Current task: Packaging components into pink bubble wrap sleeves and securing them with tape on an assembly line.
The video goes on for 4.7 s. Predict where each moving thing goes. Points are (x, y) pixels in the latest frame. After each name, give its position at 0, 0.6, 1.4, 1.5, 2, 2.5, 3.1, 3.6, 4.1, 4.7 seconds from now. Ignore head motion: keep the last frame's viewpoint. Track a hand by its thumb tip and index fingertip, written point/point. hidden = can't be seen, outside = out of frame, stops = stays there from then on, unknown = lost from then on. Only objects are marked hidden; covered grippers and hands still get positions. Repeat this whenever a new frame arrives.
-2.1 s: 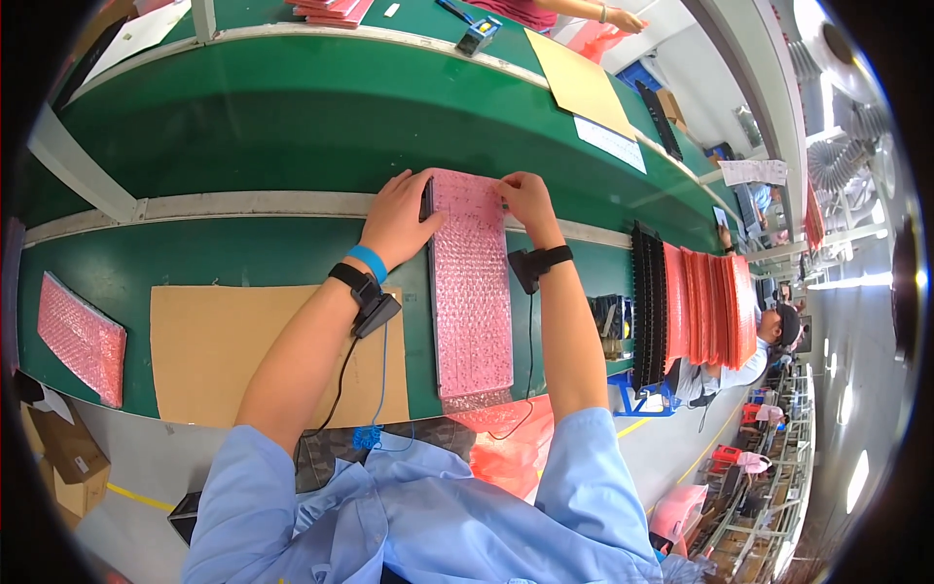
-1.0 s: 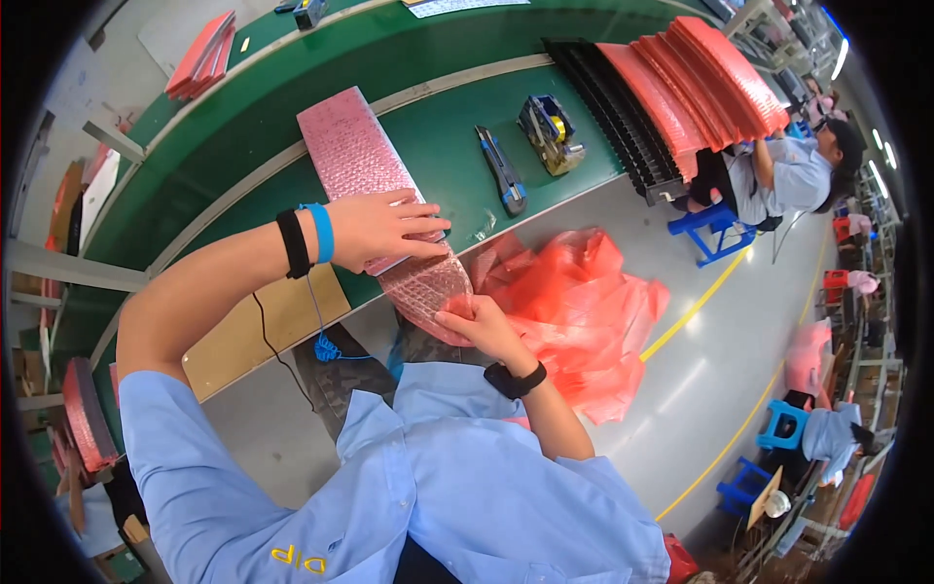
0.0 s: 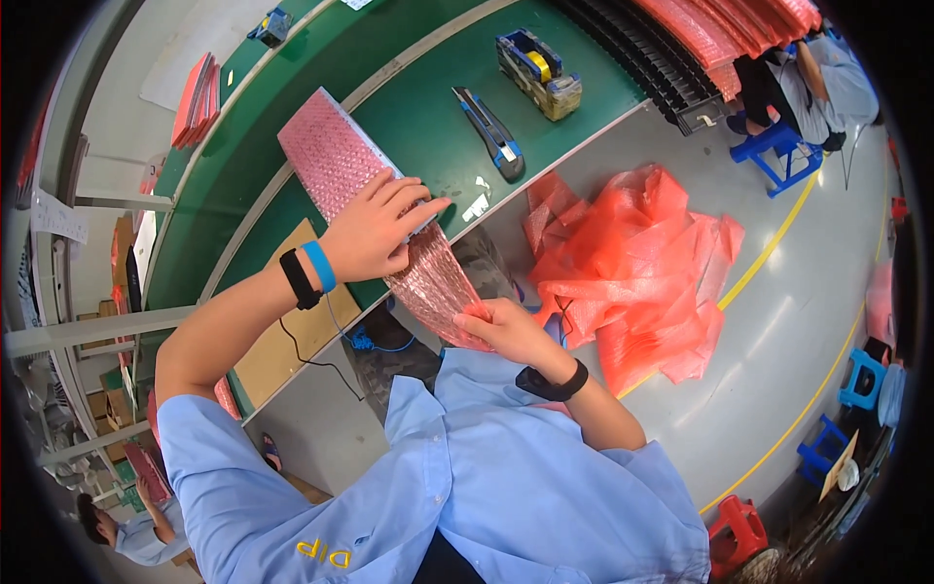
pink bubble-wrapped stack of boards: (344, 168) (342, 159) (343, 158) (342, 155) (351, 156) (353, 163) (354, 157) (358, 155) (367, 164) (367, 164)
long pink bubble wrap strip: (441, 289) (443, 284) (474, 306) (479, 301) (499, 288) (442, 255) (440, 271) (440, 270) (420, 256) (472, 246)
blue and black utility knife: (489, 133) (489, 133) (489, 133) (489, 133) (489, 133) (489, 133) (489, 133) (489, 133) (489, 133) (450, 183)
left hand: (403, 241)/(444, 200) (396, 233)/(421, 202) (402, 224)/(421, 188) (401, 223)/(416, 187) (414, 219)/(427, 181) (377, 269)/(397, 215) (383, 249)/(404, 221) (399, 241)/(407, 216) (422, 334)/(423, 295) (460, 273)/(462, 259)
right hand: (457, 319)/(468, 337) (465, 314)/(472, 333) (551, 409)/(564, 401) (556, 395)/(573, 401) (580, 384)/(582, 388) (558, 220)/(561, 203) (479, 299)/(475, 286) (496, 304)/(499, 299) (551, 183)/(552, 160) (462, 203)/(442, 183)

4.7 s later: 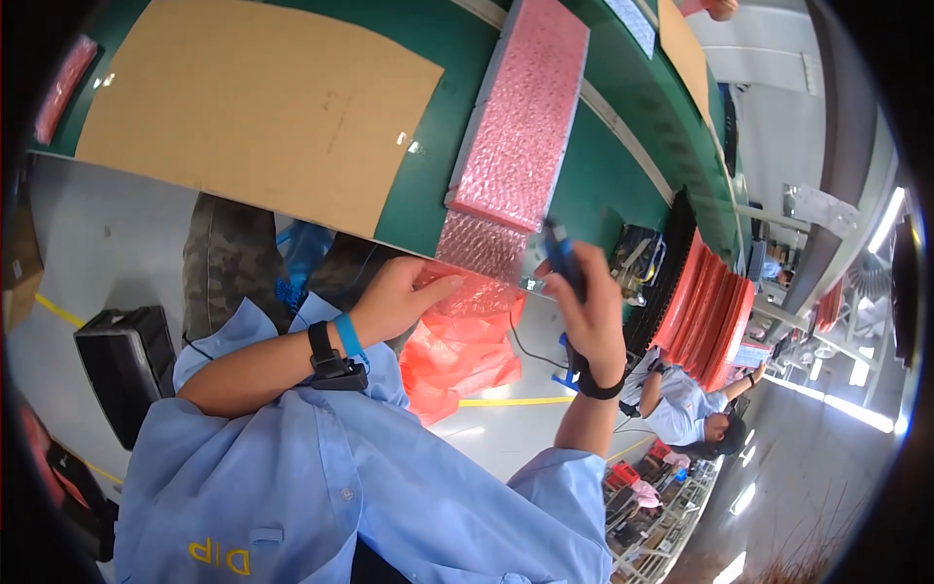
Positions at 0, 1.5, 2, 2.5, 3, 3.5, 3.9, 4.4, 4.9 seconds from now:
long pink bubble wrap strip: (474, 270) (480, 278) (473, 293) (401, 288) (354, 344) (365, 299) (416, 287) (424, 301) (424, 301)
blue and black utility knife: (563, 260) (537, 269) (577, 266) (575, 254) stops
left hand: (455, 286)/(457, 269) (452, 257)/(455, 268) (448, 261)/(454, 262) (362, 286)/(353, 279) (309, 356)/(322, 341) (82, 227)/(82, 226) (199, 303)/(198, 297) (461, 257)/(510, 217) (489, 241)/(528, 173)
right hand: (549, 278)/(558, 249) (546, 280)/(537, 254) (576, 277)/(583, 258) (499, 341)/(501, 318) (383, 337)/(382, 316) (383, 283)/(380, 279) (350, 256)/(354, 243) (428, 345)/(441, 298) (510, 256)/(549, 217)

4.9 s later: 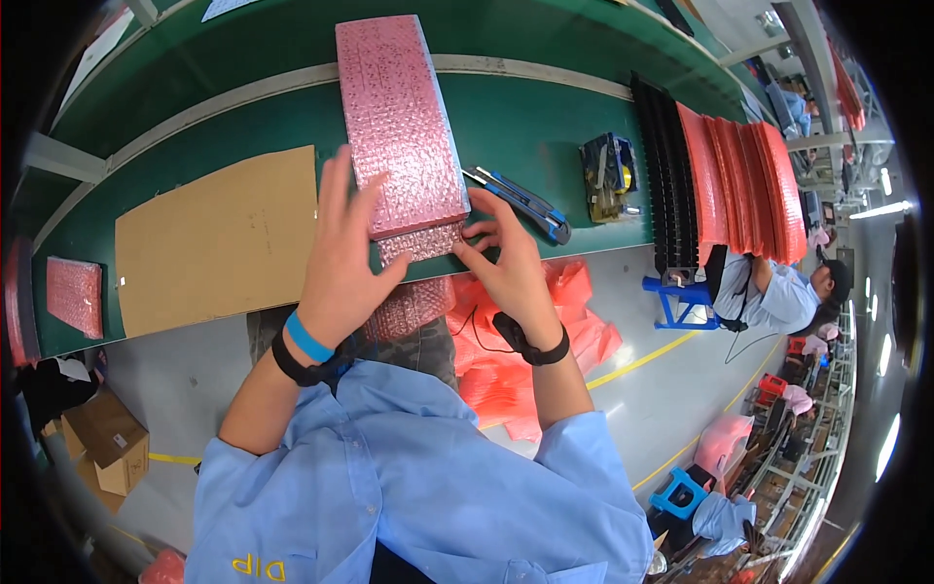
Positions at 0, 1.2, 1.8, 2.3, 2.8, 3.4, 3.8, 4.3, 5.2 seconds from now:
pink bubble-wrapped stack of boards: (400, 128) (403, 136) (401, 116) (392, 114) (391, 99) (411, 118) (397, 114) (398, 112) hidden
left hand: (409, 249)/(397, 179) (404, 231)/(410, 214) (414, 218)/(411, 206) (401, 222)/(390, 216) (423, 218)/(413, 200) (442, 221)/(419, 208) (439, 222)/(414, 209) (427, 216)/(406, 203) unknown
right hand: (460, 246)/(472, 193) (377, 333)/(375, 319) (335, 379)/(334, 370) (449, 209)/(450, 196) (440, 204)/(441, 190) (637, 209)/(639, 213) (643, 196)/(635, 202) (659, 206)/(649, 214) (632, 230)/(619, 240)

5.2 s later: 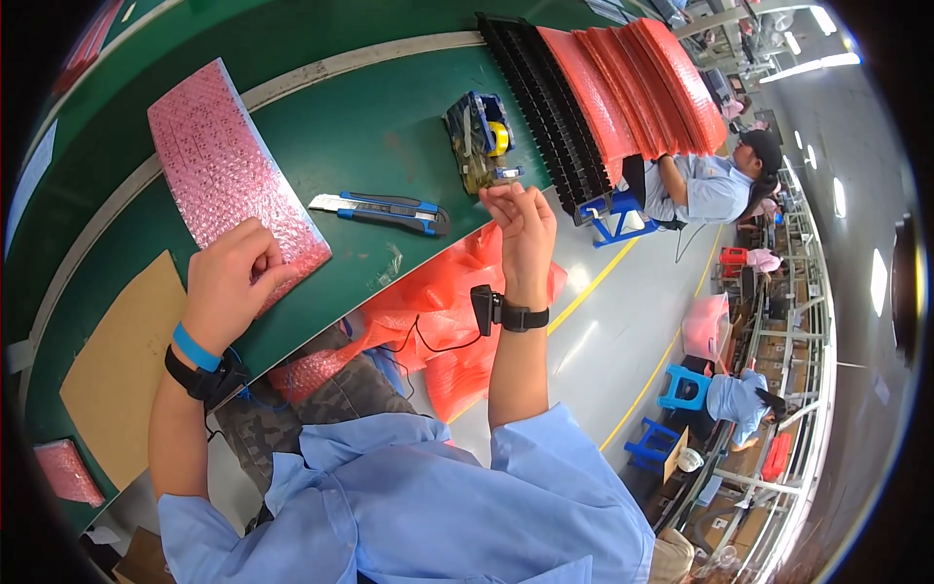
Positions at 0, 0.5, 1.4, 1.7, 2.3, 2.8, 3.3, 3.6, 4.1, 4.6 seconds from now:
pink bubble-wrapped stack of boards: hidden hidden (219, 178) (218, 181) (217, 177) (217, 174) (213, 178) (215, 180) (219, 188) (221, 197)
right hand: (522, 185)/(511, 200) (516, 182)/(510, 203) (301, 273)/(299, 275) (305, 287)/(299, 285) (309, 306)/(301, 302) (311, 311)/(301, 306) (313, 296)/(299, 291) (315, 270)/(290, 266) (312, 276)/(286, 261) (300, 257)/(270, 219)

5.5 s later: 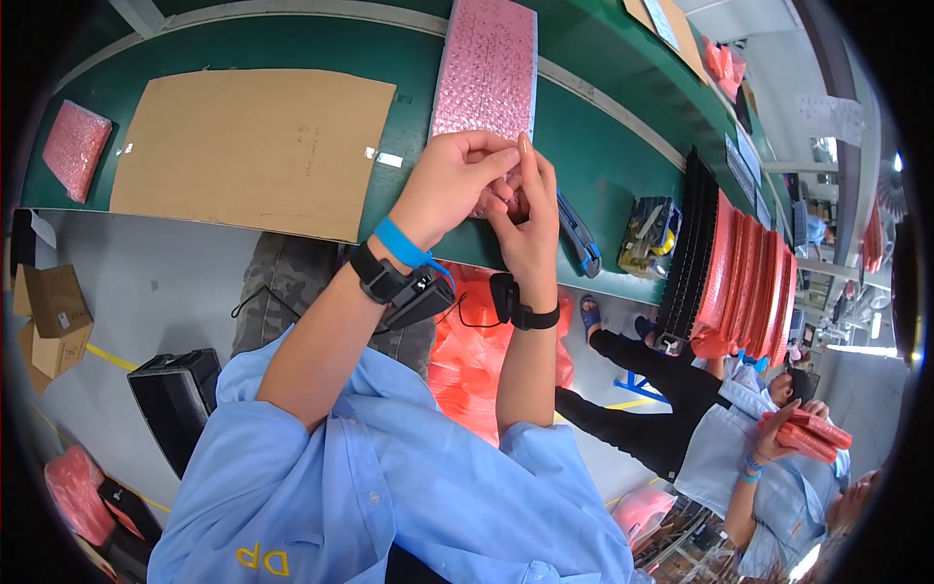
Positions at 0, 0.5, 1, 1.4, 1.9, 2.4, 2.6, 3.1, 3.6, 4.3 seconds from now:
left hand: (509, 152)/(519, 153) (513, 153)/(518, 147) (501, 149)/(518, 144) (495, 166)/(518, 179) (508, 173)/(518, 199) (518, 186)/(502, 211) (520, 191)/(502, 210) (500, 154)/(494, 169) (479, 140)/(471, 132) (460, 193)/(467, 149)
right hand: (489, 200)/(519, 136) (486, 203)/(515, 138) (487, 202)/(506, 146) (483, 224)/(491, 183) (483, 228)/(489, 194) (485, 228)/(492, 194) (481, 232)/(488, 195) (487, 222)/(494, 182) (469, 216)/(493, 151) (501, 180)/(514, 155)

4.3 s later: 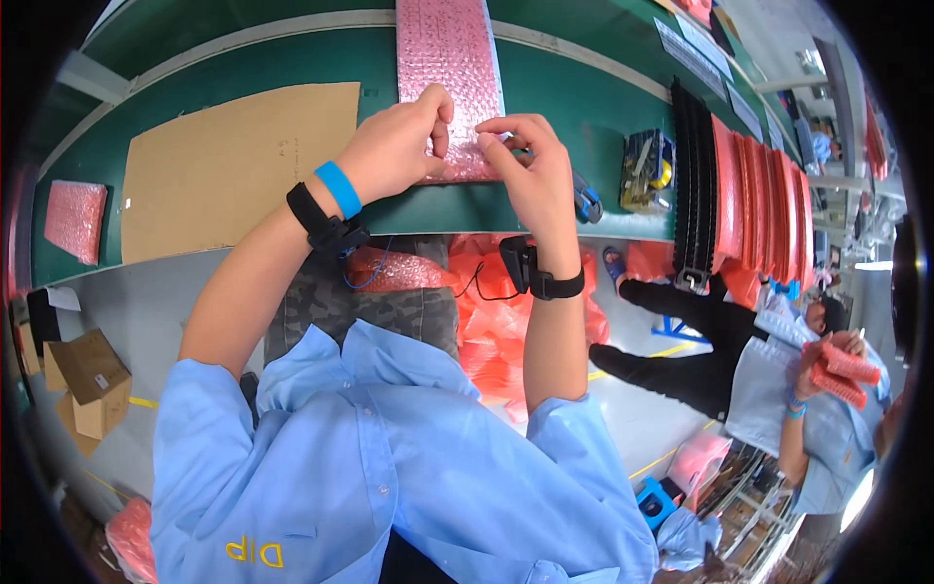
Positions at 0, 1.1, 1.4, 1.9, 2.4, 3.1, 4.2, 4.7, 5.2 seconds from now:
left hand: (446, 167)/(442, 124) (449, 176)/(447, 150) (446, 166)/(449, 147) (443, 181)/(444, 156) (442, 175)/(429, 168) (450, 170)/(450, 164) (441, 169)/(467, 160) (449, 168)/(466, 162) (447, 165)/(478, 145)
right hand: (481, 145)/(488, 119) (483, 158)/(461, 182) (484, 170)/(464, 176) (472, 177)/(467, 165) (481, 182)/(472, 177) (467, 169)/(457, 179) (536, 224)/(493, 212) (478, 187)/(472, 204) (463, 197)/(468, 226)

